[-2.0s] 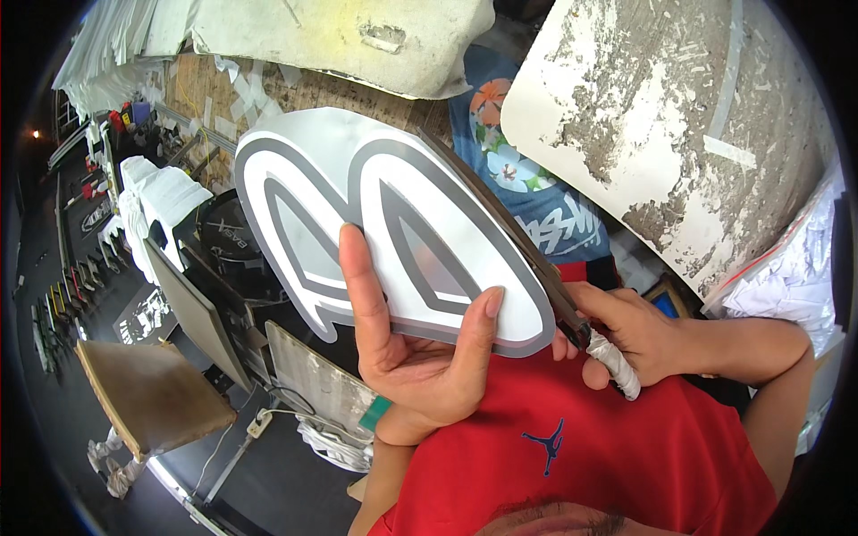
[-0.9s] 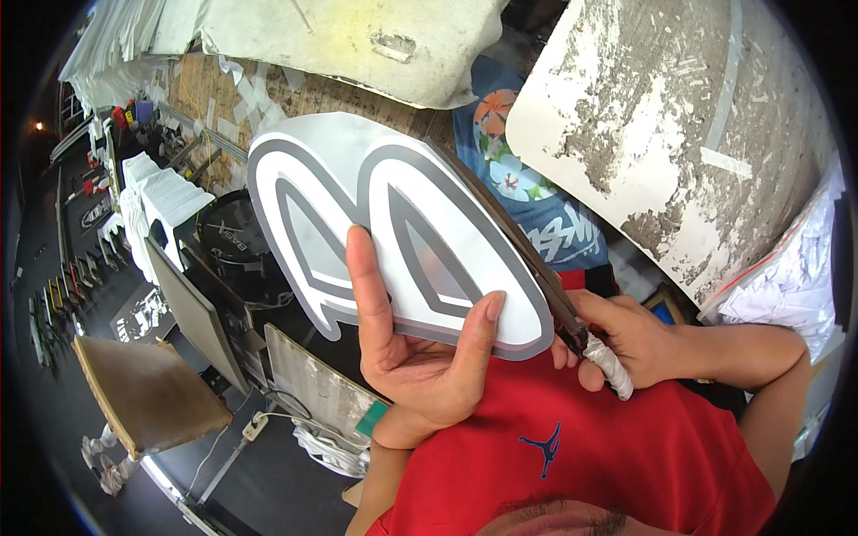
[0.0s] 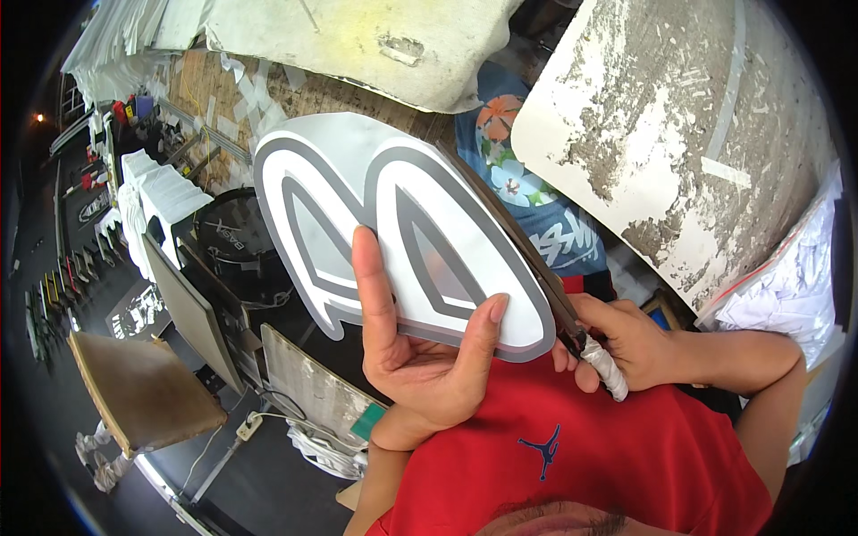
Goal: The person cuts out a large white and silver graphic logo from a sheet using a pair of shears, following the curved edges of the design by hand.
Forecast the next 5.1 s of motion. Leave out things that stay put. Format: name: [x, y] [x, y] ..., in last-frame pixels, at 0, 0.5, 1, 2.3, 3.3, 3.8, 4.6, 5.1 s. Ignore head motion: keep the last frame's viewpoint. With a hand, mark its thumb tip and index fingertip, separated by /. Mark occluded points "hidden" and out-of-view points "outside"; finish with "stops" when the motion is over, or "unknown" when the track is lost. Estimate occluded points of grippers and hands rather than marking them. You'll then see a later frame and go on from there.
white and silver letter B logo sheet: [395, 237] hidden hidden [330, 226] [441, 249] [447, 243] [446, 239] [452, 234]
large shears with white-wrapped handle: [556, 307] [557, 305] [557, 303] [546, 307] [571, 284] [578, 284] stops
right hand: [567, 359]/[536, 300] [566, 357]/[540, 305] [568, 353]/[545, 309] [610, 419]/[544, 336] [581, 393]/[549, 284] [577, 394]/[553, 272] [575, 385]/[557, 269] [576, 384]/[557, 270]

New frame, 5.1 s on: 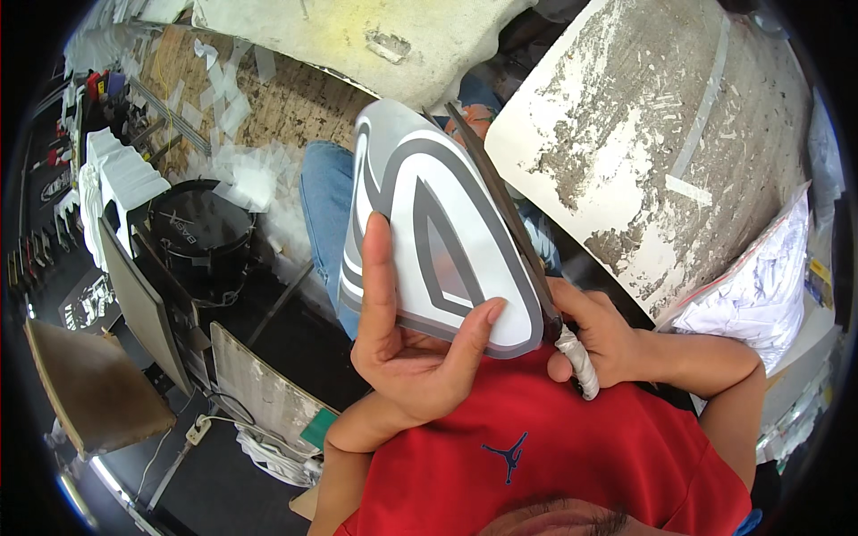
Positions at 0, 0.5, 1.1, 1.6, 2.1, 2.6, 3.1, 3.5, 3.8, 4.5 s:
white and silver letter B logo sheet: [422, 232] [418, 230] [414, 229] [396, 220] [397, 220] [397, 218] [391, 217] [402, 221] [405, 221] [409, 222]
right hand: [539, 386]/[519, 275] [535, 382]/[517, 275] [529, 376]/[517, 272] [527, 371]/[516, 275] [532, 351]/[516, 279] [532, 344]/[517, 282] [532, 342]/[519, 285] [533, 354]/[521, 280] [533, 354]/[520, 277] [539, 335]/[522, 275]

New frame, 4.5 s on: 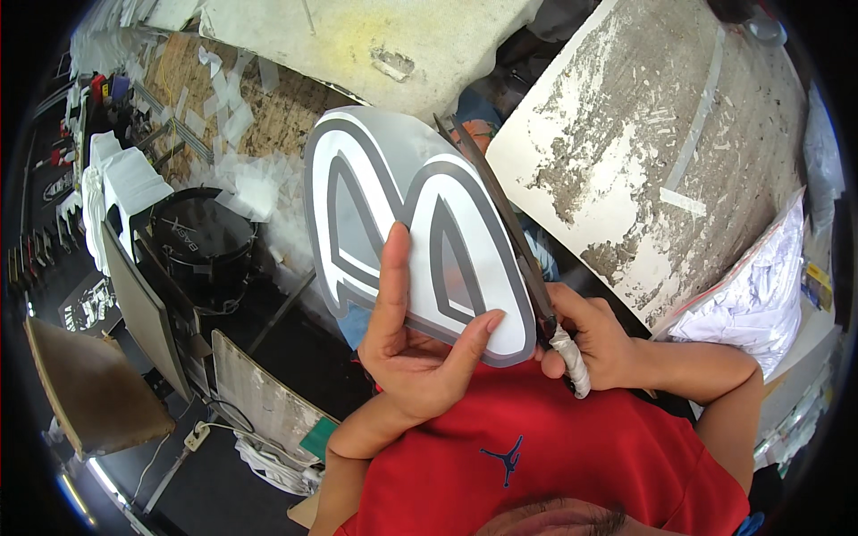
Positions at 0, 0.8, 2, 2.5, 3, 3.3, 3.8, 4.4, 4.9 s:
right hand: [537, 345]/[520, 287] [534, 348]/[521, 287] [534, 348]/[519, 285] [536, 343]/[520, 283] [531, 357]/[521, 284] stops

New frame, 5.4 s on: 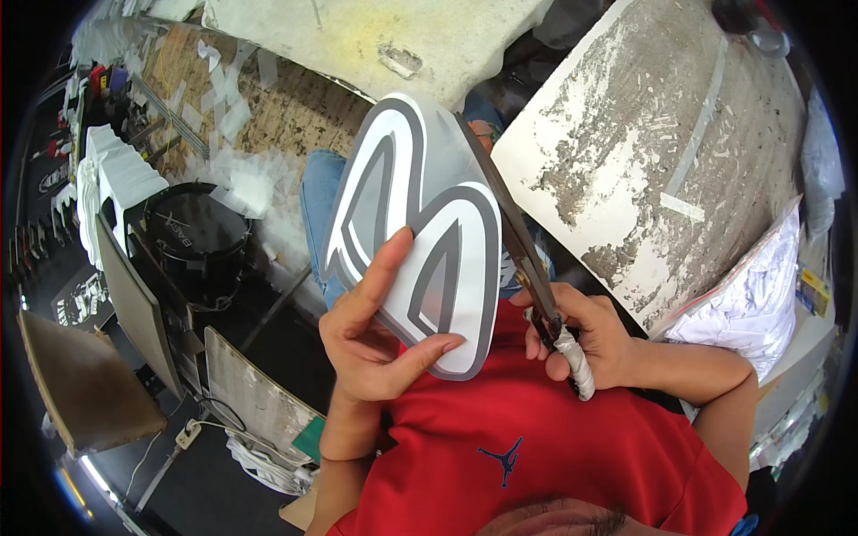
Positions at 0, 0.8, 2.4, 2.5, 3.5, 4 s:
white and silver letter B logo sheet: [416, 237] [405, 235] [394, 234] [391, 234] [384, 235] [377, 237]
large shears with white-wrapped handle: [538, 287] [535, 289] [529, 295] [529, 295] [526, 299] [523, 304]
left hand: [459, 337]/[401, 228] [449, 344]/[390, 231] [410, 348]/[378, 237] [410, 349]/[377, 238] [388, 359]/[372, 245] [376, 363]/[366, 249]
right hand: [530, 372]/[522, 284] [532, 376]/[521, 290] [543, 386]/[519, 300] [543, 386]/[520, 301] [540, 393]/[517, 304] [539, 393]/[516, 309]

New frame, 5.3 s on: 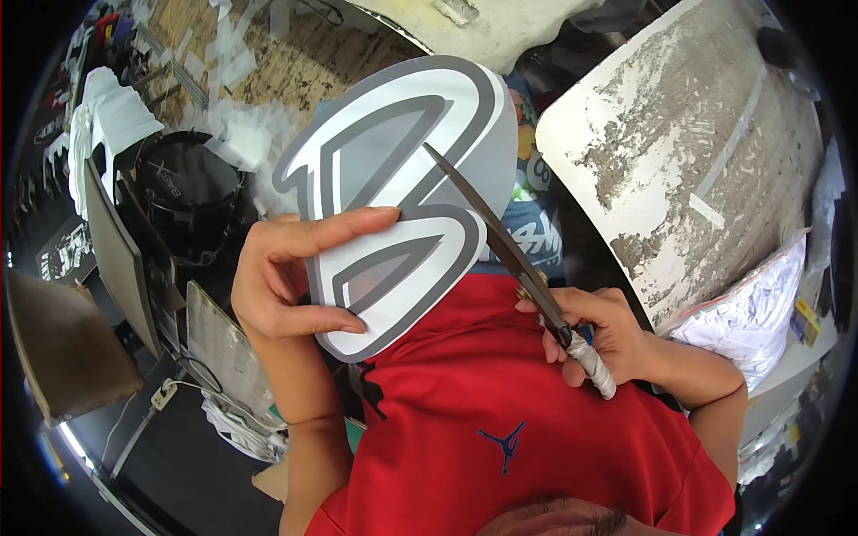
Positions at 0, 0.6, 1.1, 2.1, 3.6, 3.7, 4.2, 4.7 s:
white and silver letter B logo sheet: [398, 201] [395, 203] [387, 213] [369, 211] [399, 220] [398, 220] [399, 224] [397, 233]
large shears with white-wrapped handle: [540, 295] [540, 298] [533, 303] [510, 307] [547, 302] [546, 302] [543, 307] [540, 311]
left hand: [355, 332]/[376, 212] [348, 336]/[373, 216] [340, 349]/[366, 225] [356, 282]/[346, 174] [381, 302]/[376, 173] [377, 302]/[375, 176] [372, 307]/[372, 184] [365, 314]/[371, 196]
right hand: [557, 391]/[530, 299] [553, 393]/[529, 302] [547, 393]/[525, 309] [529, 366]/[509, 297] [574, 400]/[526, 312] [573, 402]/[524, 311] [568, 406]/[523, 315] [563, 402]/[520, 315]

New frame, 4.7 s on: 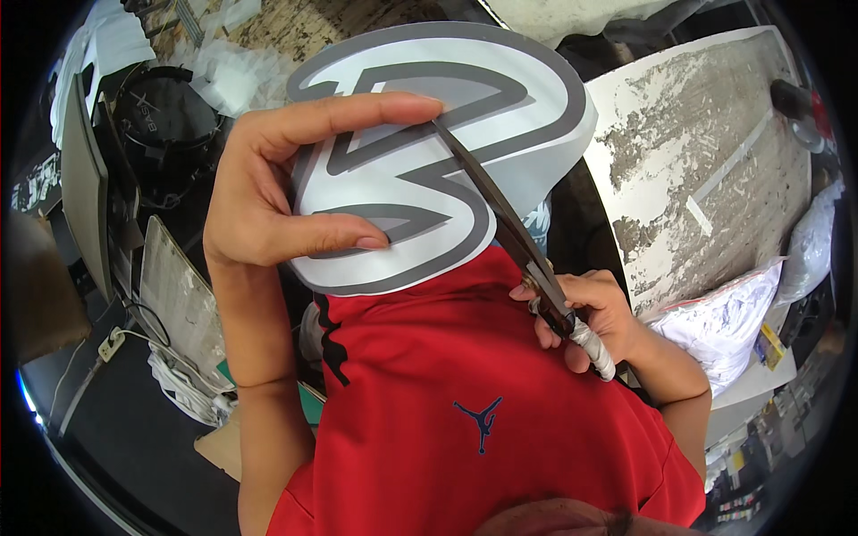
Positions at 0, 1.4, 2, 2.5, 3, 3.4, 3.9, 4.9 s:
white and silver letter B logo sheet: [432, 155] [421, 170] [414, 172] [430, 164] [438, 171] [428, 178] [437, 164] [436, 159]
left hand: [373, 245]/[413, 111] [356, 256]/[415, 125] [345, 259]/[416, 123] [366, 259]/[424, 116] [372, 271]/[426, 123] [361, 270]/[428, 133] [380, 260]/[423, 121] [395, 244]/[425, 111]
right hand: [558, 374]/[518, 281] [553, 380]/[516, 289] [555, 383]/[514, 289] [568, 379]/[515, 288] [583, 387]/[517, 295] [549, 361]/[515, 295] [572, 379]/[518, 290] [561, 365]/[520, 280]

